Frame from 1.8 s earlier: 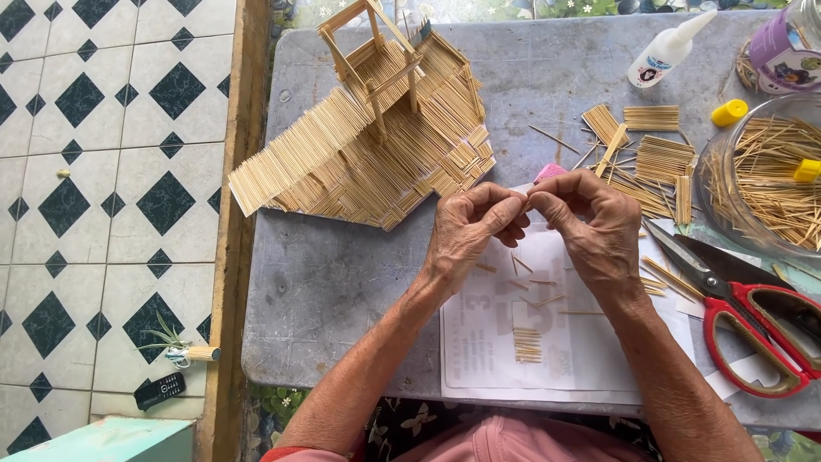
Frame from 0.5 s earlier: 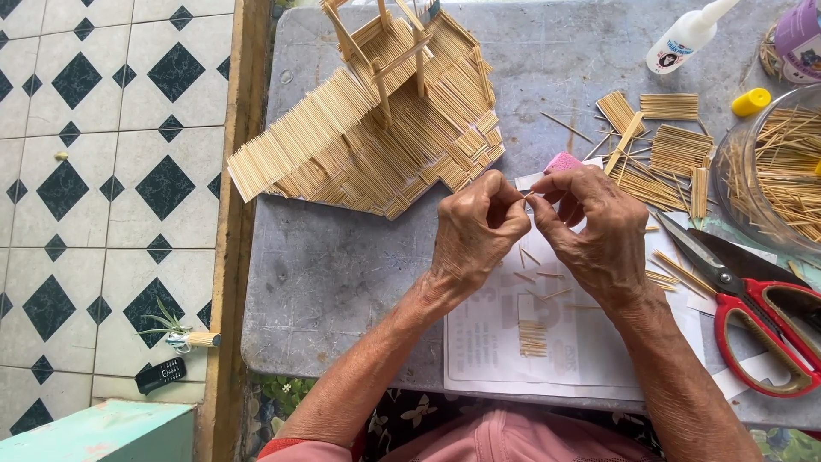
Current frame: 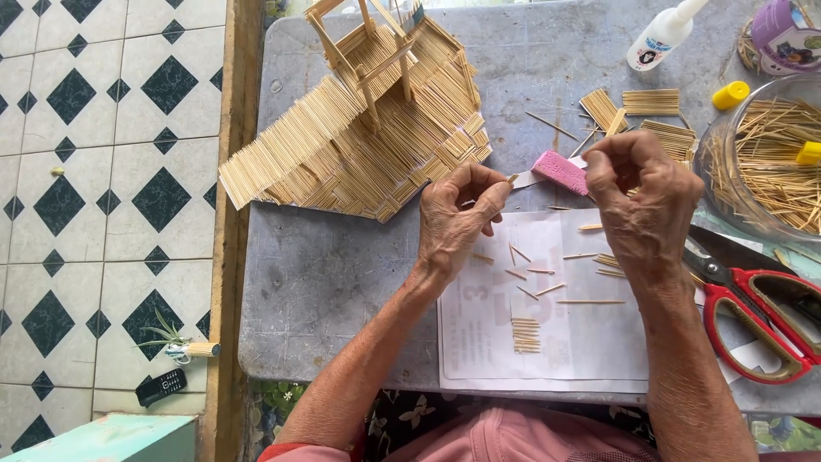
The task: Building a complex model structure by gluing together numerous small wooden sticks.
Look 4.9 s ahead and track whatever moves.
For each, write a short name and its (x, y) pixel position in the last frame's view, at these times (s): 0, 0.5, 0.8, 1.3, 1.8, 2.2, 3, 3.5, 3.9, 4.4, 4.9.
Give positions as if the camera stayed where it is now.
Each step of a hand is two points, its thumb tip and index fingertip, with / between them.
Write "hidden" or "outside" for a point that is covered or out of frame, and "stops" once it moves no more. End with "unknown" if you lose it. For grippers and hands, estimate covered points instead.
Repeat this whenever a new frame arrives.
pink sanding block: (562, 172) (562, 172) (564, 177) (538, 174) (525, 175) (553, 160) (554, 160) (526, 176) (532, 175) (556, 161) (555, 163)
left hand: (504, 188)/(503, 197) (516, 193)/(518, 196) (520, 195)/(518, 196) (507, 189)/(501, 197) (504, 185)/(503, 194) (509, 189)/(507, 196) (509, 189)/(511, 191) (514, 196)/(514, 194) (508, 188)/(506, 198) stops
right hand: (600, 154)/(598, 157) (610, 156)/(625, 153) (551, 189)/(566, 153) (533, 184)/(540, 158) (529, 185)/(538, 155) (540, 177)/(554, 149) (540, 176)/(554, 148) (529, 187)/(530, 161) (530, 187)/(540, 156) (543, 177)/(561, 147) (539, 179)/(555, 148)

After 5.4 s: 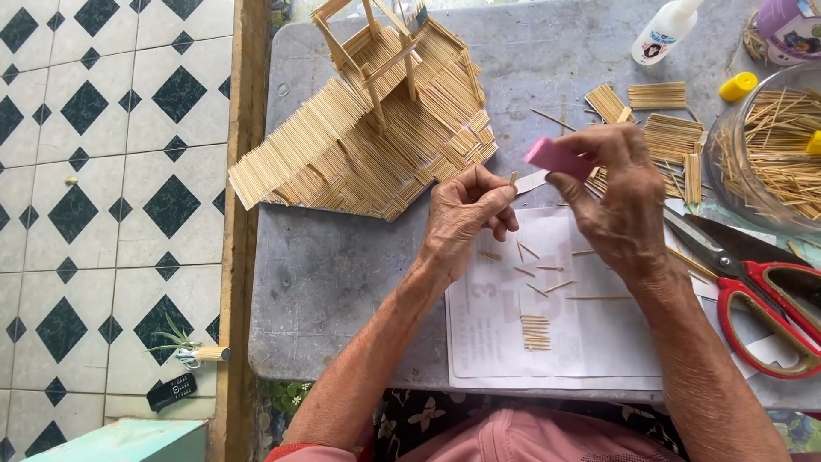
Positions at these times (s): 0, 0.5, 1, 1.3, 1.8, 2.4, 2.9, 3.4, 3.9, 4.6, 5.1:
pink sanding block: (559, 159) (552, 159) (544, 162) (548, 162) (546, 163) (549, 167) (557, 161) (560, 159) (544, 172) stops
short wooden stick: (513, 180) (513, 177) (514, 179) (513, 180) (514, 182) (516, 183) (512, 178) (514, 177) (516, 182) (527, 199) (528, 199)
left hand: (514, 189)/(506, 196) (515, 185)/(513, 195) (514, 188)/(516, 193) (513, 191)/(516, 195) (519, 195)/(517, 193) (518, 196)/(515, 196) (513, 189)/(517, 193) (516, 191)/(517, 192) (515, 194)/(515, 199) (519, 206)/(516, 208) (518, 207)/(520, 210)
right hand: (542, 175)/(561, 146) (539, 179)/(556, 147) (539, 182)/(548, 151) (539, 181)/(550, 150) (539, 183)/(549, 151) (537, 185)/(551, 152) (548, 178)/(561, 149) (547, 178)/(562, 149) (541, 183)/(551, 156) (533, 184)/(542, 189) (531, 196)/(538, 191)

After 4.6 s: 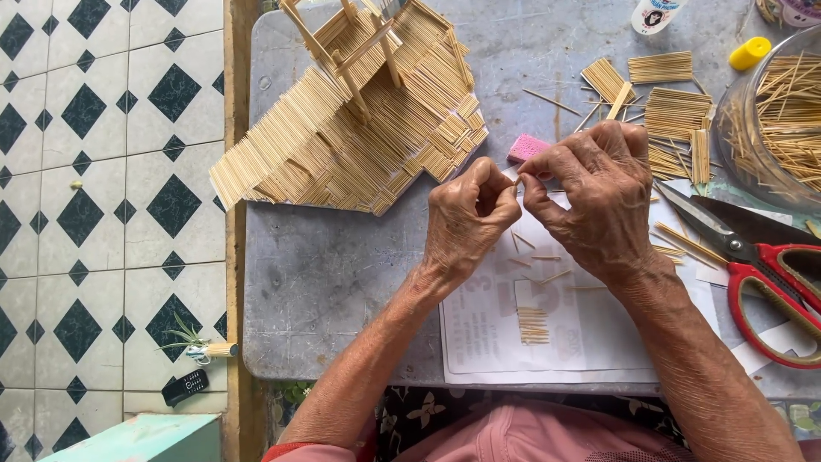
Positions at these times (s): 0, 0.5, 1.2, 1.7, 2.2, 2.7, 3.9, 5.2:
short wooden stick: (517, 182) (517, 182) (509, 229) (494, 245) (495, 244) hidden hidden hidden
short wooden stick: (523, 240) (523, 240) (523, 240) (523, 240) (523, 240) hidden hidden (537, 175)
left hand: (509, 190)/(507, 193) (508, 191)/(509, 195) (501, 227)/(494, 230) (484, 236)/(482, 239) (488, 236)/(485, 236) (516, 233)/(528, 240) (534, 242)/(533, 228) (533, 187)/(532, 191)
right hand: (522, 166)/(532, 170) (521, 179)/(528, 173) (556, 149)/(564, 147) (547, 156)/(556, 150) (542, 159)/(553, 153) (550, 154)/(559, 148) (556, 150)/(561, 147) (539, 175)/(543, 165)

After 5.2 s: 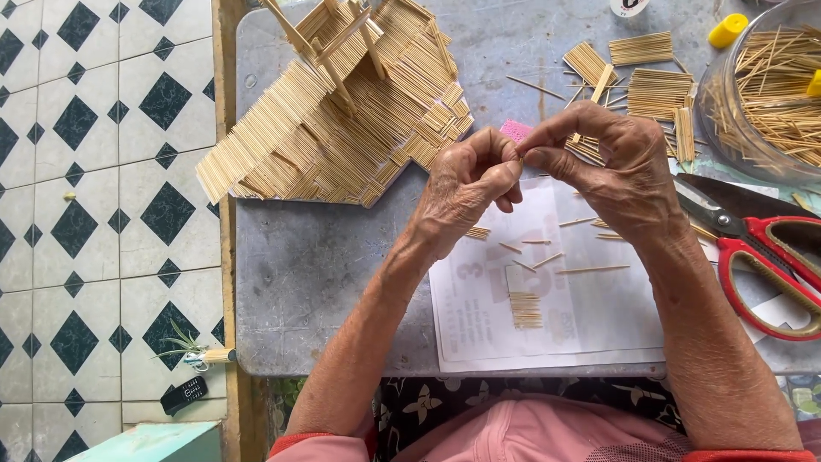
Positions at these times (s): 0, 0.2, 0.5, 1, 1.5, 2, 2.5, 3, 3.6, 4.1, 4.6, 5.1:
short wooden stick: (521, 158) (516, 156) (519, 155) (517, 153) (562, 112) (560, 112) (556, 115) (555, 115) (525, 144) (509, 152) (507, 152) (505, 143)
short wooden stick: (509, 248) (509, 248) (509, 248) (509, 248) (512, 248) (514, 249) (517, 250) (507, 209) (493, 149) (504, 157) (502, 151) (501, 146)
left hand: (517, 169)/(517, 173) (515, 168)/(513, 172) (514, 159)/(511, 162) (515, 157)/(512, 164) (541, 242)/(540, 239) (548, 244)/(568, 227) (502, 242)/(504, 238) (505, 241)/(503, 238) (492, 149)/(500, 143) (507, 158)/(500, 113) (500, 158)/(508, 116) (509, 152)/(505, 144)
right hand: (522, 157)/(526, 147) (519, 157)/(525, 148) (524, 152)/(529, 147) (518, 151)/(527, 144) (579, 103)/(585, 102) (574, 103)/(583, 103) (570, 105)/(578, 108) (570, 106)/(577, 108) (541, 131)/(545, 131) (512, 153)/(519, 150) (511, 153)/(517, 149) (509, 143)/(516, 137)

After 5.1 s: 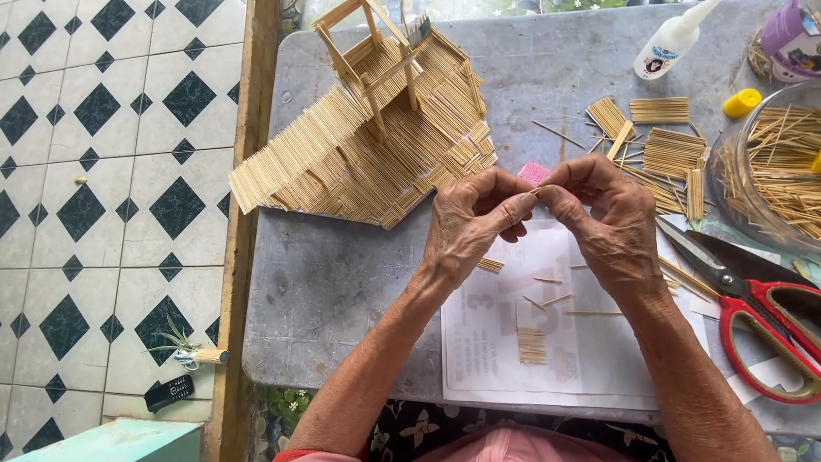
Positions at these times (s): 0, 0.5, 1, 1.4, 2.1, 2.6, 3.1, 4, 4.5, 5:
left hand: (538, 199)/(534, 190) (528, 194)/(524, 195) (534, 195)/(527, 201) (534, 193)/(528, 199) (537, 195)/(534, 201) (539, 193)/(535, 201) (537, 193)/(531, 199) (543, 198)/(533, 207) stops
right hand: (538, 190)/(544, 185) (540, 189)/(551, 179) (536, 193)/(544, 184) (537, 194)/(545, 185) (540, 195)/(547, 189) (544, 194)/(548, 188) (544, 189)/(550, 184) (545, 193)/(550, 191) (548, 197)/(554, 193) (555, 195)/(556, 193)

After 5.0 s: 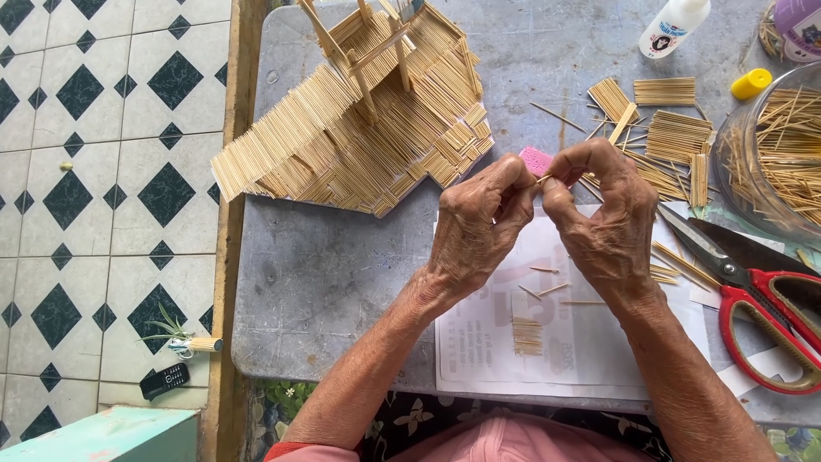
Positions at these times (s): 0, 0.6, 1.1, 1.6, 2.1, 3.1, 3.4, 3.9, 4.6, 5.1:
right hand: (552, 179)/(553, 178) (536, 180)/(545, 174) (542, 181)/(544, 179) (548, 183)/(550, 179) (560, 190)/(562, 184) (584, 163)/(581, 167) (582, 163)/(578, 171) (545, 179)/(551, 175) stops

